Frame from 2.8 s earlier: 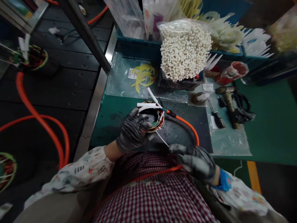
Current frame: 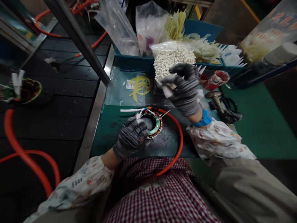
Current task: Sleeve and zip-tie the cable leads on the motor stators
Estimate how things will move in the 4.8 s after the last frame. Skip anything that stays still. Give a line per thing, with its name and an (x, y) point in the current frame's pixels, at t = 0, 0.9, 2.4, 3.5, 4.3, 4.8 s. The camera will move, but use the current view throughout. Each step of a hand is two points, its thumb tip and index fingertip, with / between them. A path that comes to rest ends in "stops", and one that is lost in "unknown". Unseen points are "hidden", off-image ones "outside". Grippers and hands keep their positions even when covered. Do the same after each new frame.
white zip tie: hidden (158, 147) (153, 142) (157, 137) (150, 135) (148, 145)
left hand: (152, 136)/(149, 134) (151, 137)/(148, 135) (152, 139)/(149, 133) (153, 138)/(152, 132) (148, 138)/(149, 136) (133, 136)/(128, 119)
right hand: (161, 83)/(162, 83) (170, 161)/(157, 160) (157, 154)/(151, 149) (152, 128)/(147, 128) (148, 148)/(146, 146) (197, 103)/(199, 103)

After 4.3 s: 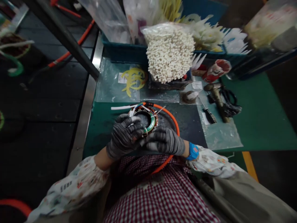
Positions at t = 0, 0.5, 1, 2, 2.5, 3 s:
motor stator with orange cable: (144, 121) (143, 120) (143, 119) (148, 134) (160, 124) (164, 120)
white zip tie: (160, 111) (155, 111) (158, 110) (167, 141) hidden hidden
white zip tie: (146, 132) (144, 143) (143, 135) (153, 159) (160, 154) (166, 147)
small white glue bottle: (192, 95) (192, 95) (200, 105) (162, 148) (175, 134) (176, 125)
left hand: (143, 135)/(145, 133) (127, 134)/(120, 116) (140, 109)/(142, 104) (148, 142)/(152, 124) (171, 121)/(172, 118) (178, 106)/(165, 106)
right hand: (143, 146)/(141, 144) (196, 97)/(198, 96) (189, 109)/(192, 109) (158, 147)/(156, 144) (170, 133)/(170, 132) (172, 124)/(172, 127)

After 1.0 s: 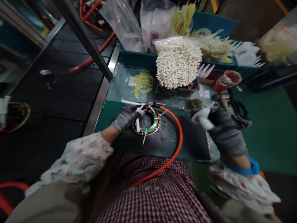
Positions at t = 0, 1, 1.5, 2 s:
motor stator with orange cable: (147, 121) (149, 135) (162, 128) (167, 125)
white zip tie: (161, 115) (167, 144) hidden hidden
white zip tie: (144, 137) (151, 160) (159, 157) (165, 151)
small white glue bottle: (203, 113) (161, 151) (176, 139) (178, 131)
left hand: (144, 111)/(147, 107) (148, 143)/(154, 126) (173, 125)/(174, 123) (181, 113)/(168, 111)
right hand: (192, 116)/(195, 116) (157, 149)/(156, 146) (171, 138)/(171, 136) (174, 129)/(174, 132)

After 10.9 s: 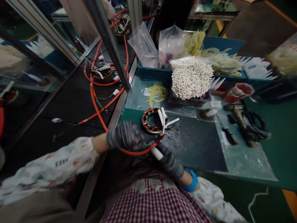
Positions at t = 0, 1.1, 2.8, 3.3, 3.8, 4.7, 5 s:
motor stator with orange cable: (154, 121) (149, 129) (155, 130) (150, 131) stops
curved yellow insulating strip: hidden hidden hidden hidden hidden (172, 104) (180, 120)
right hand: (151, 148)/(144, 143) (160, 140)/(157, 134) (174, 149)/(176, 145) (182, 131)/(188, 130) (182, 118)/(171, 121) (181, 115)/(169, 121) (180, 117)/(172, 119)

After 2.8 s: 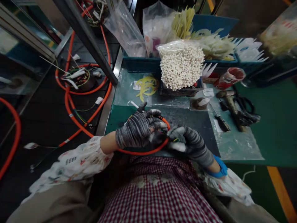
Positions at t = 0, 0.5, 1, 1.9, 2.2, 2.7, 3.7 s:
motor stator with orange cable: (148, 126) (142, 127) (141, 127) (141, 127) (141, 127) (141, 127) (141, 137)
curved yellow insulating strip: hidden hidden hidden (162, 97) (171, 113) (165, 121) hidden
right hand: (167, 144)/(169, 140) (173, 125)/(180, 123) (172, 111)/(163, 116) (172, 108)/(160, 115) (170, 111)/(163, 113) (171, 117)/(161, 117) (138, 144)/(133, 141)

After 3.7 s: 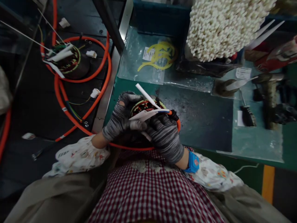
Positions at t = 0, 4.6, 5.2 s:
motor stator with orange cable: (146, 118) (156, 103) (152, 105)
white zip tie: hidden (170, 117) (153, 101)
left hand: (146, 126)/(140, 100) (158, 118)/(157, 112) (159, 117)/(158, 112)
right hand: (142, 125)/(137, 121) (199, 116)/(196, 119) (152, 106)/(154, 106)

